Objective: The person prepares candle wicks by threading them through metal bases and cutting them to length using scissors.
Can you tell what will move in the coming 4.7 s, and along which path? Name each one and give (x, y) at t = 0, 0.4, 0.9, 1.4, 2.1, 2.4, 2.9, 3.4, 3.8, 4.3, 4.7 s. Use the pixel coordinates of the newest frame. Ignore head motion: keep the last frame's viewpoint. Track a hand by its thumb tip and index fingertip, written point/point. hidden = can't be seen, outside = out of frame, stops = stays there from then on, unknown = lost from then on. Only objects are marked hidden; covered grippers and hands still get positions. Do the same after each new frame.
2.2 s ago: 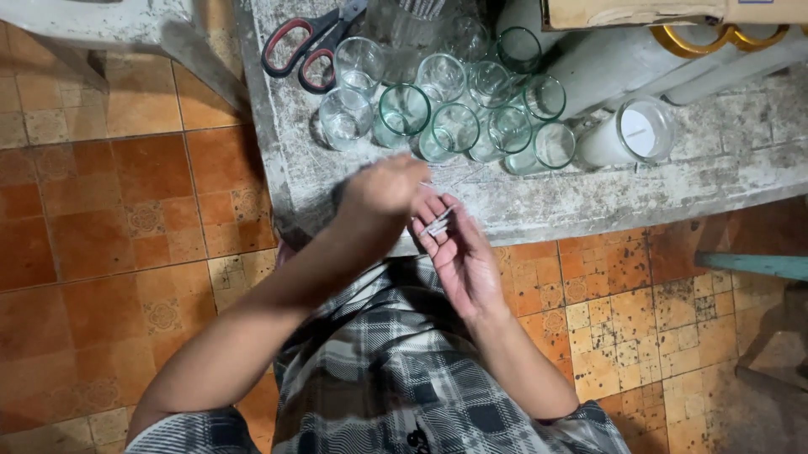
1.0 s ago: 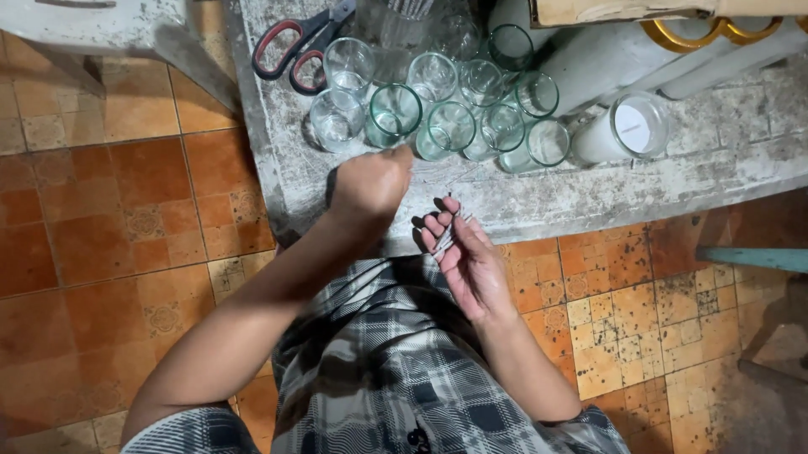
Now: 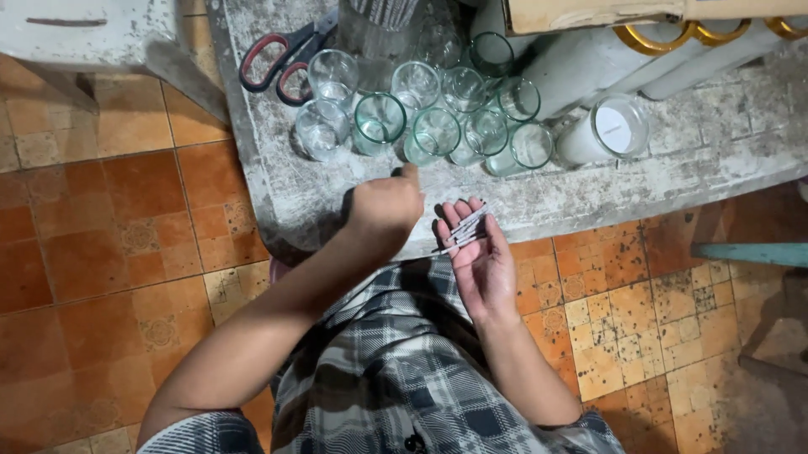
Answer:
bunch of short cut wicks: (465, 230) (454, 231) (452, 232) (447, 228) (484, 227) (472, 217) (444, 217) (428, 238) (426, 232) (439, 220) (444, 215)
left hand: (411, 193)/(408, 178) (398, 193)/(386, 174) (402, 203)/(385, 193) (402, 196)/(401, 182) (441, 195)/(434, 178) (464, 207)/(452, 208) (434, 200)/(431, 195) (439, 202)/(446, 186) (428, 211)/(418, 200) (427, 263)/(425, 245) (429, 245)/(425, 242)
right hand: (487, 218)/(468, 202) (480, 217)/(456, 201) (475, 220)/(452, 203) (471, 214)/(448, 198) (514, 218)/(492, 201) (500, 209)/(472, 199) (462, 203)/(446, 192) (434, 226)/(424, 217) (430, 217)/(424, 219) (443, 202)/(432, 191) (448, 200)/(440, 183)

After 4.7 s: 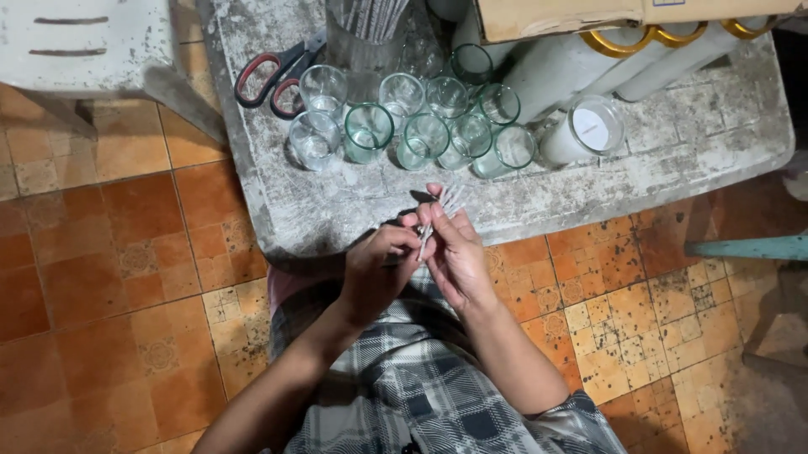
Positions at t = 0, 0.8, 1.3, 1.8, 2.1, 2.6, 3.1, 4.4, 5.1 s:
bunch of short cut wicks: (436, 219) (450, 222) (466, 240) (459, 193) (472, 199) (458, 183) (459, 199) stops
left hand: (422, 248)/(418, 246) (466, 269)/(447, 217) (460, 271)/(481, 211) (421, 209)/(414, 170) (415, 204)/(413, 178) (415, 200)/(419, 181) (415, 200)/(420, 186) (428, 199)/(429, 198) (324, 115)/(330, 96)
right hand: (439, 205)/(431, 190) (436, 223)/(432, 221) (443, 234)/(444, 239) (464, 210)/(462, 184) (478, 219)/(474, 195) (446, 204)/(474, 170) (445, 217)/(479, 195) (452, 220)/(487, 196) (361, 168)/(374, 148)

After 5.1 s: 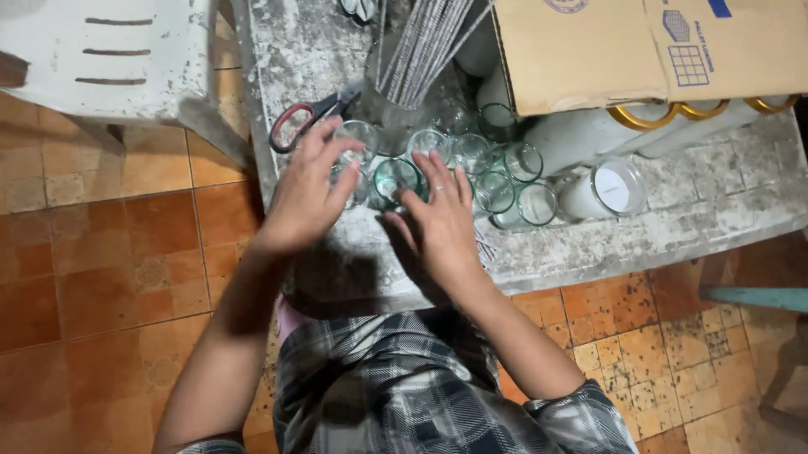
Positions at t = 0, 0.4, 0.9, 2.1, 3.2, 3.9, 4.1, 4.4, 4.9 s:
small clear glass: (350, 187) (349, 197) hidden hidden hidden (336, 245) stops
small clear glass: (356, 141) (350, 150) (344, 174) (332, 197) stops
small clear glass: (428, 148) (428, 148) (428, 148) (425, 152) (392, 175) stops
small green-tinted glass: hidden hidden (447, 194) (436, 222) stops
small green-tinted glass: (491, 193) (491, 193) hidden (473, 212) stops
small green-rimmed glass: (520, 163) (520, 163) (520, 163) hidden (486, 157) (480, 166) stops
small green-tinted glass: (530, 206) (530, 206) (530, 206) hidden (511, 207) stops
small green-rimmed glass: (497, 121) (497, 121) (497, 121) (497, 121) (497, 121) (497, 121) (497, 121) (494, 123) (520, 161)
left hand: (354, 167)/(360, 149) (337, 186)/(345, 173) (370, 214)/(356, 188) (415, 169)/(416, 181) (467, 131)/(467, 138) (452, 150)/(481, 150) (394, 180)/(428, 164) (357, 216)/(380, 203) (337, 220)/(355, 211)
right hand: (385, 216)/(398, 197) (394, 231)/(400, 222) (426, 226)/(443, 206) (477, 185)/(475, 169) (476, 180)/(482, 180) (531, 200)/(525, 179) (533, 189)/(531, 165) (504, 151)/(506, 134) (521, 164)/(523, 166)

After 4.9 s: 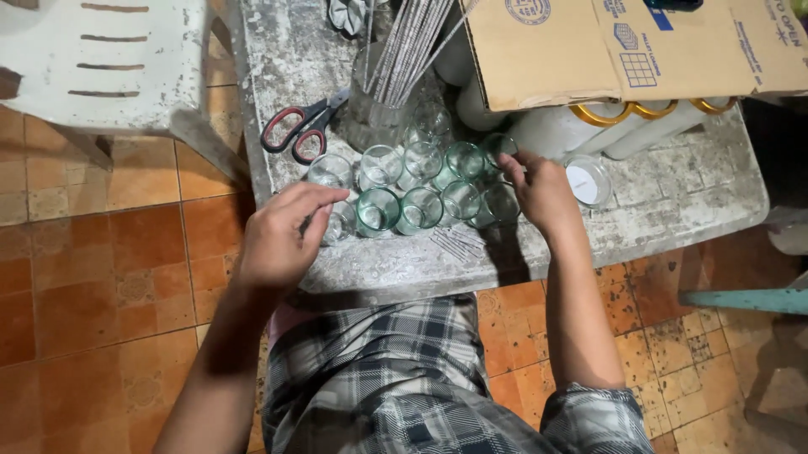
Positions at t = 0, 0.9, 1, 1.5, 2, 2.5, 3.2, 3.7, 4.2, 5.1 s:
clear jar of long wicks: (380, 101) (380, 101) (380, 101) (380, 101) (377, 85) outside outside outside outside (288, 20)
small green-rimmed glass: (499, 153) (515, 153) stops
small clear glass: (429, 127) (427, 117) (426, 117) (430, 121) (423, 122) (384, 142) (377, 76) (377, 76) (383, 94) (417, 38)
left hand: (330, 207)/(347, 198) (408, 119)/outside (410, 115)/outside (378, 80)/(366, 66) (374, 144)/(371, 19) (267, 17)/outside outside outside outside (314, 50)/outside
right hand: (501, 160)/(503, 163) (412, 133)/(436, 97) (408, 134)/(433, 103) (402, 145)/(430, 110) (398, 138)/(416, 97) (363, 167)/(395, 128) (466, 164)/(495, 154) (457, 161)/(483, 143) (366, 140)/(370, 106) (490, 247)/(512, 238)

